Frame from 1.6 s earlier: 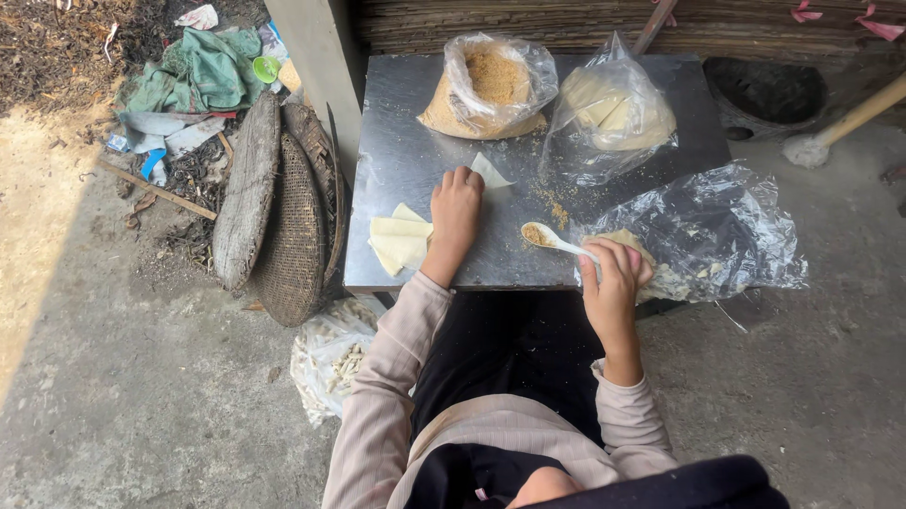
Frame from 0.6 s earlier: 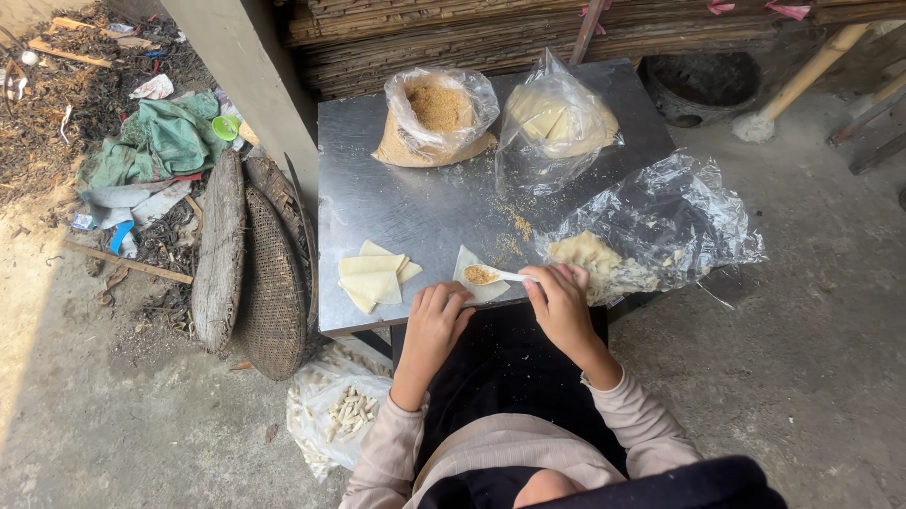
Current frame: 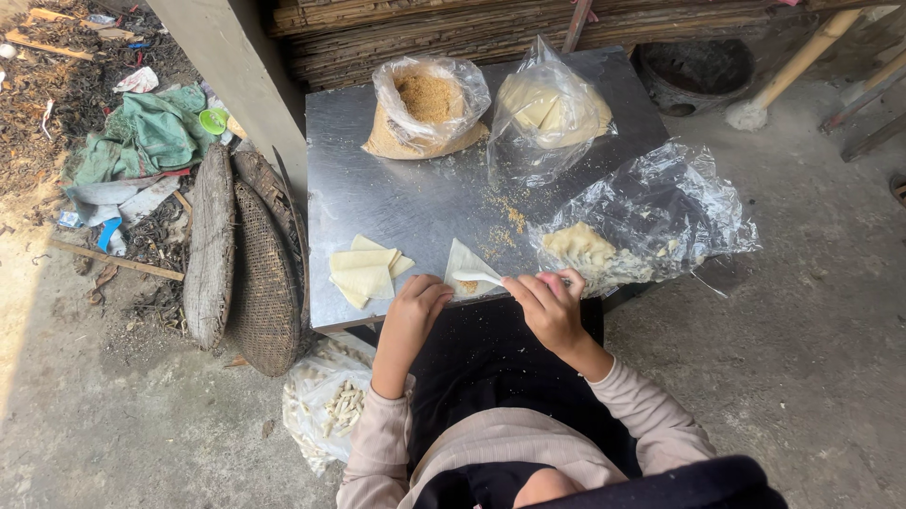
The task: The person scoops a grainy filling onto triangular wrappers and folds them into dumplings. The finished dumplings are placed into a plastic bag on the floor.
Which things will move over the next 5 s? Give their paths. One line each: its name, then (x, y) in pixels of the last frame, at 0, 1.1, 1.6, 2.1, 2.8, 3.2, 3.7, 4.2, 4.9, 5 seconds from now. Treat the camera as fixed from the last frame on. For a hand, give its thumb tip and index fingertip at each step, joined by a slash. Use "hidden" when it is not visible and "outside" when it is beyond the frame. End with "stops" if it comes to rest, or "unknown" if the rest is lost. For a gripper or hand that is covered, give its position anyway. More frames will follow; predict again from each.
white plastic spoon: (477, 276) (525, 223) (507, 161) (495, 133) (510, 204) (508, 237) (506, 240) (492, 237) (497, 249) (501, 250)
triangular dumpling wrapper: (469, 273) (502, 275) stops
left hand: (450, 297)/(449, 290) (452, 294)/(448, 275) (456, 293)/(456, 281) (457, 292)/(457, 281) (462, 252)/(461, 236) (473, 243)/(471, 232) (469, 244)/(474, 237) (474, 239)/(481, 231) (466, 238)/(472, 229) (467, 240)/(473, 230)
right hand: (512, 286)/(504, 279) (551, 251)/(546, 235) (526, 187)/(524, 174) (505, 147)/(499, 131) (537, 224)/(527, 201) (532, 268)/(521, 238) (523, 271)/(518, 245) (518, 264)/(504, 236) (535, 265)/(510, 243) (541, 265)/(516, 243)

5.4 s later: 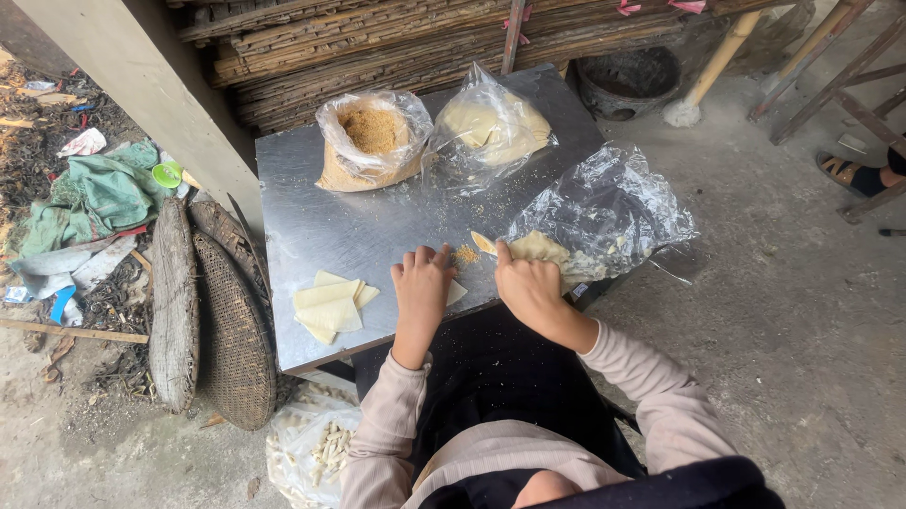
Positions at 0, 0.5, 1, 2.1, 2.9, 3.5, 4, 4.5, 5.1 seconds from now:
white plastic spoon: (486, 245) (480, 257) (476, 258) (470, 266) (486, 260) (482, 263) (461, 281) (444, 282) (467, 248)
triangular dumpling wrapper: (454, 291) (454, 291) (454, 291) (454, 291) (454, 291) (454, 291) (454, 291) (454, 291) (410, 290)
left hand: (450, 272)/(446, 247) (461, 263)/(461, 256) (458, 265)/(459, 256) (443, 271)/(439, 257) (455, 276)/(453, 265) (460, 270)/(458, 267) (442, 284)/(444, 279) (410, 302)/(406, 296) (425, 302)/(423, 296)
right hand: (507, 264)/(504, 242) (498, 279)/(500, 261) (495, 270)/(493, 261) (498, 286)/(483, 266) (503, 281)/(500, 259) (500, 287)/(499, 263) (479, 296)/(475, 275) (475, 295)/(468, 272) (457, 315)/(461, 297)

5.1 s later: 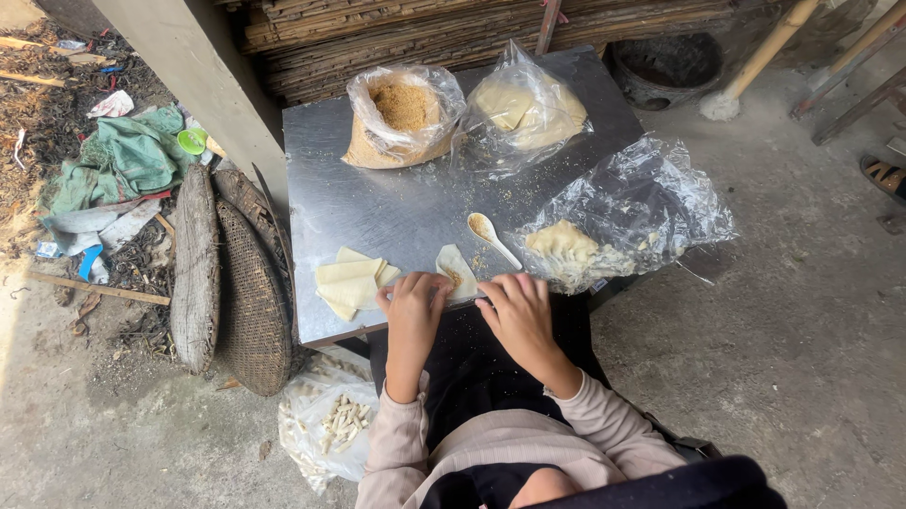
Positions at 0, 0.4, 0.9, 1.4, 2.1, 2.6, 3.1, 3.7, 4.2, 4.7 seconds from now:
triangular dumpling wrapper: (454, 276) (455, 277) (450, 282) (443, 286) (443, 282) (441, 282) (438, 282) (435, 290) (431, 287) (428, 285)
right hand: (475, 304)/(480, 286) (460, 308)/(461, 279) (454, 314)/(453, 296) (458, 307)/(459, 300) (452, 293)/(451, 286) (450, 287)/(450, 281) (452, 284)/(447, 277) (450, 295)/(448, 279) (452, 287)/(446, 276) (451, 282)/(443, 270)

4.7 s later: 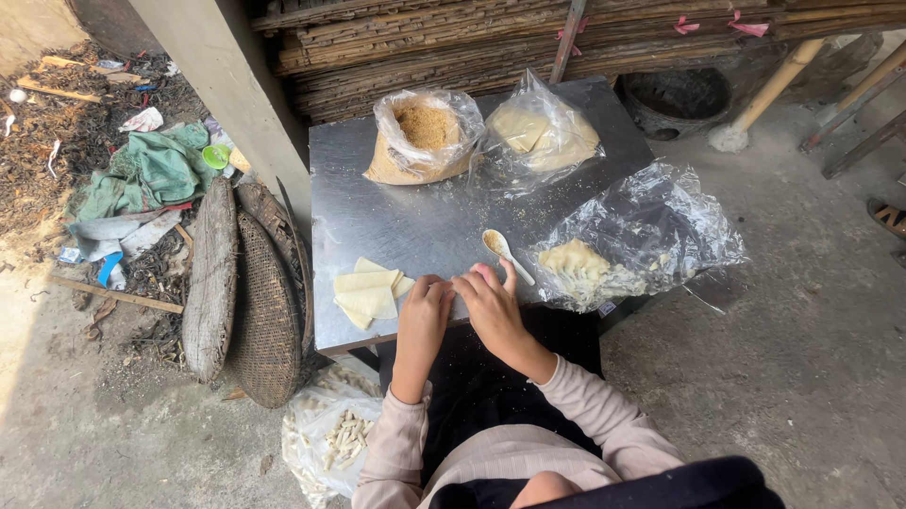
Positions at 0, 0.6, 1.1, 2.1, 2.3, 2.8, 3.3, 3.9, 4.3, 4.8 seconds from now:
triangular dumpling wrapper: (452, 286) (458, 273) (447, 314) hidden hidden hidden hidden hidden hidden hidden
triangular dumpling wrapper: hidden hidden hidden hidden hidden (368, 306) (370, 314) (412, 298) (428, 240) (426, 238)
left hand: (452, 294)/(450, 284) (457, 283)/(447, 263) (448, 320)/(444, 307) (357, 392)/(358, 411) (377, 359)/(374, 357) (374, 317)/(369, 306) (374, 325)/(368, 309) (401, 305)/(401, 293) (419, 249)/(419, 238) (417, 258)/(419, 249)
right hand: (463, 292)/(456, 279) (493, 287)/(482, 264) (471, 327)/(454, 305) (529, 329)/(525, 312) (526, 325)/(523, 309) (536, 327)/(534, 308) (522, 316)/(517, 298) (451, 313)/(447, 280) (441, 246)/(438, 236) (461, 254)/(458, 229)

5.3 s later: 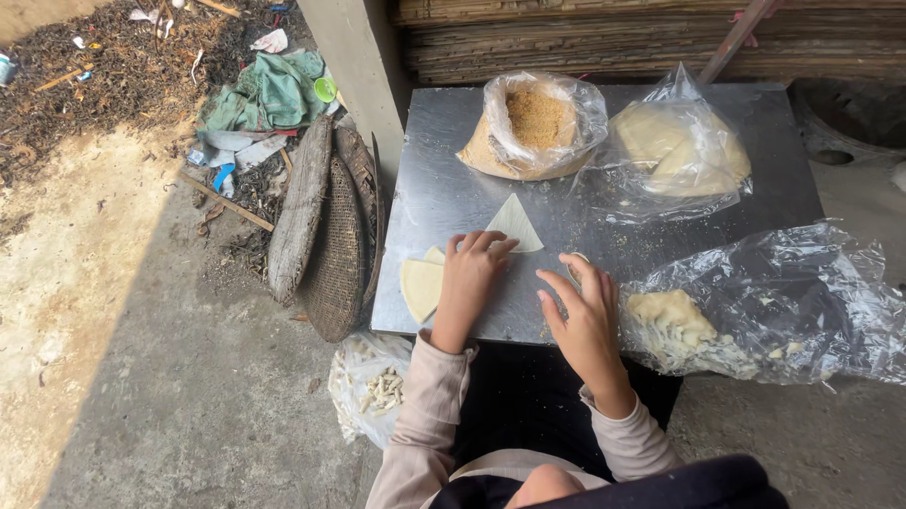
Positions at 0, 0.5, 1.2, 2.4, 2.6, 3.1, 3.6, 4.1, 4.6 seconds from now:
triangular dumpling wrapper: hidden hidden (406, 289) (454, 302) (462, 304) (467, 308) (474, 312) (578, 250) (501, 259)
left hand: (504, 257)/(516, 241) (410, 282)/(396, 269) (406, 285)/(393, 263) (440, 307)/(429, 285) (468, 300)/(466, 289) (463, 297)/(466, 295) (465, 300)/(470, 294) (415, 298)/(421, 292) (426, 302)/(430, 300)
right hand: (542, 295)/(543, 272) (512, 341)/(508, 317) (417, 304)/(419, 288) (508, 286)/(510, 276) (468, 319)/(467, 301) (477, 313)/(479, 302) (483, 320)/(483, 307) (590, 229)/(587, 220) (512, 261)/(514, 261)

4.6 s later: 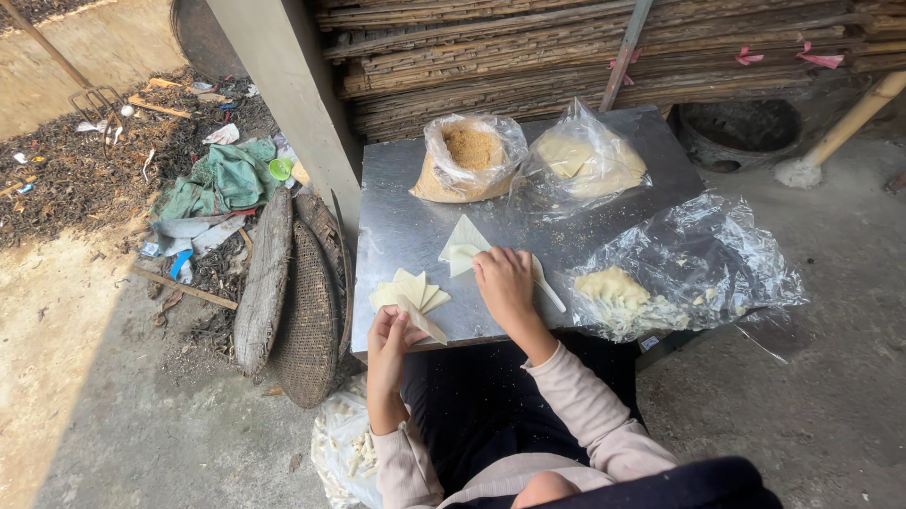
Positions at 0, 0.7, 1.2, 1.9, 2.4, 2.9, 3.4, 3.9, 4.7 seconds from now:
triangular dumpling wrapper: (420, 321) (429, 320) (450, 288) (463, 272) (469, 277) stops
triangular dumpling wrapper: hidden hidden hidden (403, 297) (403, 297) (410, 299) (460, 269) (470, 298) (470, 298)
left hand: (404, 313)/(407, 312) (414, 313)/(418, 312) (439, 317)/(439, 305) (408, 331)/(400, 323) (405, 317)/(400, 317) (409, 328)/(401, 314) (407, 328)/(399, 311) (408, 327)/(401, 315) (419, 324)/(413, 319)
right hand: (474, 265)/(477, 265) (459, 279)/(467, 260) (454, 275)/(455, 267) (460, 296)/(462, 289) (428, 330)/(423, 305) (435, 320)/(437, 313) (477, 263)/(473, 260) (501, 301)/(498, 294) (478, 326)/(473, 297)

